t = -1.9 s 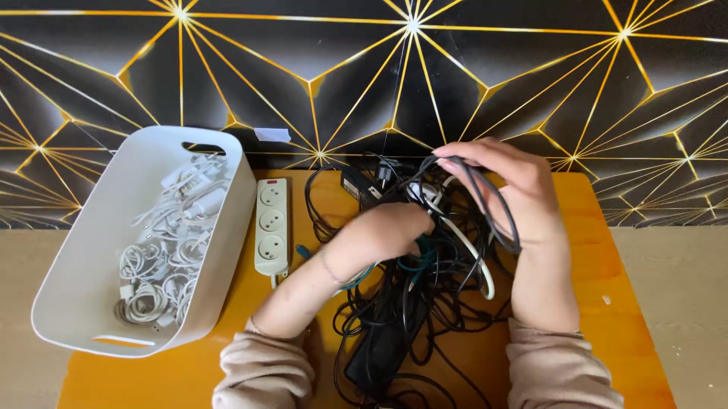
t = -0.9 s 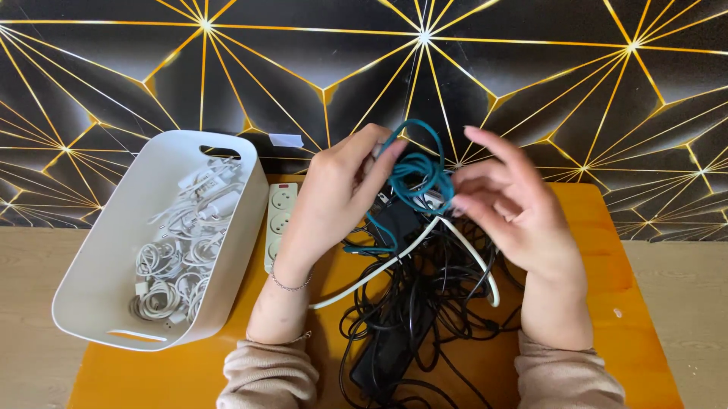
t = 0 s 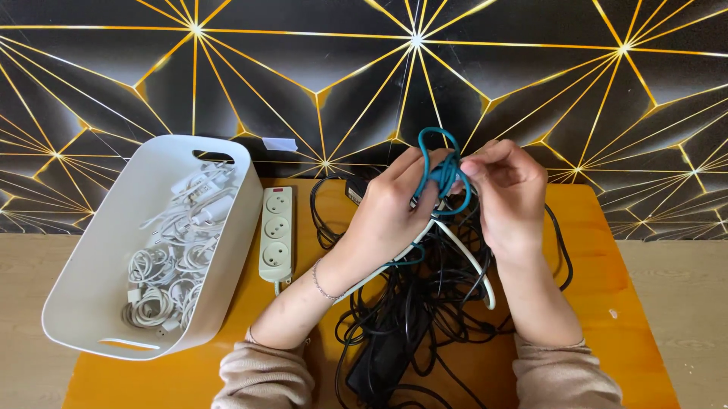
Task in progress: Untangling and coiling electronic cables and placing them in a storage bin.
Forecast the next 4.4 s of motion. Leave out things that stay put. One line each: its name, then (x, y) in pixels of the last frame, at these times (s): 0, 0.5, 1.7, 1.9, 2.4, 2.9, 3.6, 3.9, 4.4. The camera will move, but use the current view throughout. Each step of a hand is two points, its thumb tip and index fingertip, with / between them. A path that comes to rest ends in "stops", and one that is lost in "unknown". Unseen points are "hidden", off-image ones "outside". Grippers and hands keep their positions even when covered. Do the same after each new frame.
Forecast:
teal USB cable: (444, 174) (441, 147) (415, 179) (438, 176) (473, 149) (480, 167) (471, 169) (465, 175) (460, 175)
left hand: (435, 182)/(448, 150) (434, 193)/(435, 124) (423, 184)/(429, 149) (424, 190)/(448, 155) (368, 144)/(334, 94) (434, 195)/(433, 177) (436, 175)/(434, 158) (432, 179)/(421, 158) (428, 194)/(438, 153)
right hand: (464, 165)/(474, 164) (446, 164)/(454, 131) (447, 187)/(446, 167) (458, 178)/(460, 165) (537, 132)/(543, 120) (503, 166)/(511, 136) (494, 157)/(464, 152) (481, 160)/(470, 145) (478, 152)/(480, 142)

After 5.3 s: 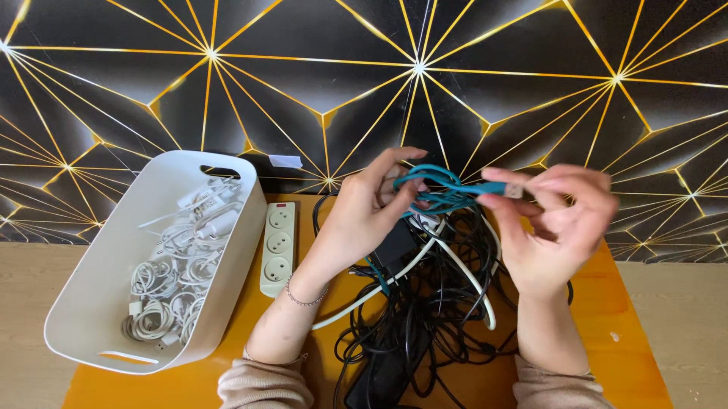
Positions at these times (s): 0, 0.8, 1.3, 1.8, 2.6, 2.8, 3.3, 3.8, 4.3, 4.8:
teal USB cable: (441, 191) (447, 194) (424, 176) (430, 175) (444, 157) (447, 154) (440, 172) (429, 173) (440, 159) (457, 211)
left hand: (415, 186)/(424, 153) (405, 164)/(432, 155) (364, 138)/(393, 126) (407, 175)/(403, 113) (360, 155)/(372, 128) (371, 161)/(377, 149) (363, 151)/(365, 136) (339, 146)/(323, 130) (360, 159)/(372, 153) (423, 220)/(450, 185)
right hand: (492, 189)/(561, 172) (488, 183)/(488, 152) (450, 213)/(439, 176) (459, 195)/(452, 178) (518, 167)/(513, 154) (524, 162)/(523, 163) (534, 173)/(504, 176) (531, 209)/(498, 205) (522, 184)/(491, 168) (511, 177)/(490, 163)

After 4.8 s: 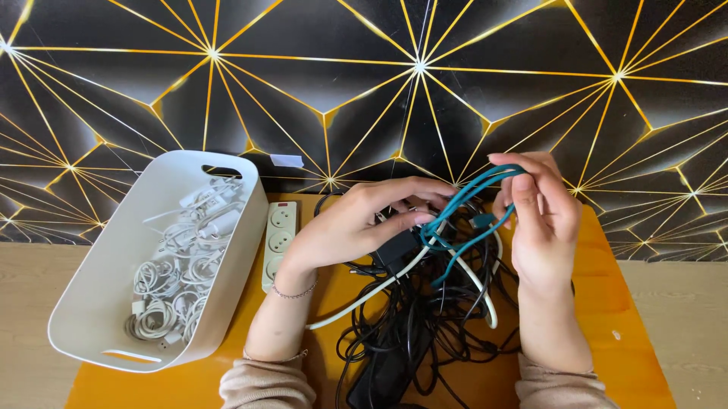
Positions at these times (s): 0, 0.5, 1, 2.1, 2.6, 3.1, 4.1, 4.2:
teal USB cable: (461, 210) (450, 195) (424, 221) (459, 221) (422, 221) (438, 199) (417, 215) (412, 213)
left hand: (427, 220)/(453, 185) (440, 217)/(451, 164) (440, 203)/(420, 191) (437, 217)/(402, 187) (427, 198)/(430, 182) (403, 198)/(397, 190) (418, 199)/(374, 210) (399, 176)/(382, 198)
right hand: (515, 176)/(494, 162) (487, 180)/(496, 152) (437, 220)/(437, 194) (489, 184)/(477, 159) (462, 219)/(464, 174) (498, 193)/(502, 155) (459, 221)/(440, 190) (476, 208)/(457, 206)

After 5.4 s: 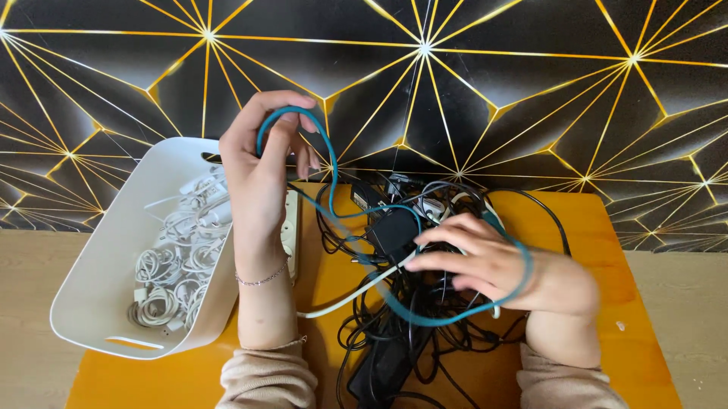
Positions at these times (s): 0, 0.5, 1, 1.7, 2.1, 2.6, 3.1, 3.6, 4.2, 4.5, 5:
teal USB cable: (347, 214) (356, 216) (427, 253) (442, 186) (450, 163) (442, 216) (449, 199) (446, 159) (449, 193) (441, 186) (429, 156)
left hand: (290, 114)/(309, 104) (297, 119)/(315, 109) (383, 200)/(387, 165) (428, 157)/(444, 148) (444, 164)/(455, 136) (446, 204)/(451, 181) (446, 194)/(437, 184) (422, 150)/(417, 146) (446, 184)/(449, 151) (427, 170)/(432, 159) (410, 146)/(423, 134)
right hand: (454, 288)/(411, 267) (426, 241)/(419, 240) (443, 191)/(437, 176) (466, 177)/(452, 179) (477, 169)/(470, 164) (460, 187)/(461, 183) (459, 181)/(466, 169) (442, 175)/(450, 140) (465, 179)/(449, 157) (460, 179)/(451, 152) (404, 200)/(422, 150)

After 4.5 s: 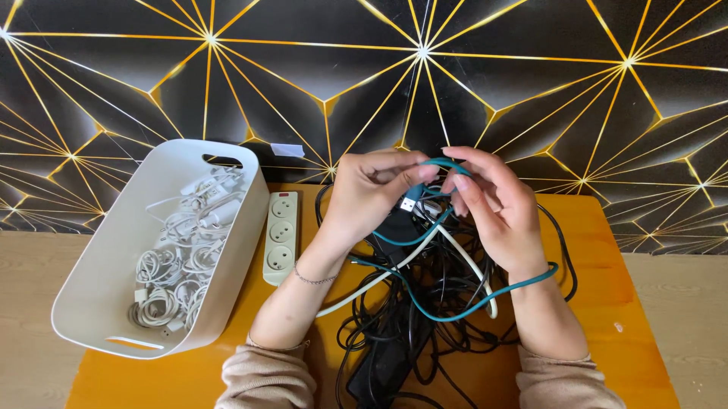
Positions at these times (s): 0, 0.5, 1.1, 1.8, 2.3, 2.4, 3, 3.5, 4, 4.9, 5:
teal USB cable: (438, 187) (426, 158) (468, 154) (441, 156) (460, 160) (457, 164) (437, 206) (439, 164) (458, 174) (445, 183) (446, 181)
left hand: (425, 172)/(429, 161) (408, 149)/(421, 136) (446, 171)/(455, 157) (417, 152)/(432, 149) (441, 170)/(454, 161) (449, 183)/(452, 157) (431, 214)/(442, 205) (420, 165)/(438, 151) (444, 174)/(456, 162) (424, 172)/(439, 184) (423, 166)/(437, 179)
right hand: (457, 180)/(448, 153) (401, 202)/(419, 152) (493, 156)/(475, 151) (448, 173)/(444, 148) (480, 157)/(477, 120) (480, 166)/(469, 124) (448, 205)/(428, 160) (452, 183)/(454, 146) (474, 155)/(463, 130) (455, 181)/(450, 145) (454, 179)/(451, 141)

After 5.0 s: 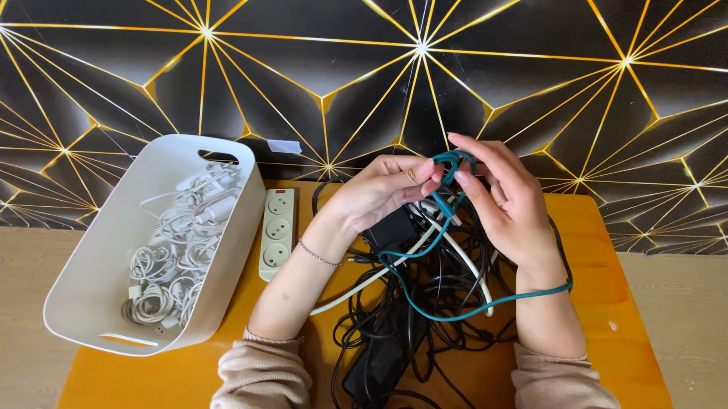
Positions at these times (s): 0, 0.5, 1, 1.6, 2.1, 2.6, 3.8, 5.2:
teal USB cable: (449, 180) (441, 162) (454, 151) (443, 168) (422, 207) (372, 134) (382, 154) (404, 172)
left hand: (426, 164)/(439, 177) (419, 159)/(432, 171) (428, 155)/(448, 157) (434, 178)/(430, 139) (429, 188)/(423, 175) (326, 103)/(330, 110) (349, 109)/(353, 118) (396, 144)/(393, 144)
right hand: (457, 178)/(455, 139) (475, 159)/(445, 147) (466, 157)/(452, 143) (449, 173)/(471, 138) (427, 194)/(440, 159) (445, 196)/(451, 181) (480, 251)/(458, 230) (450, 181)/(445, 175)

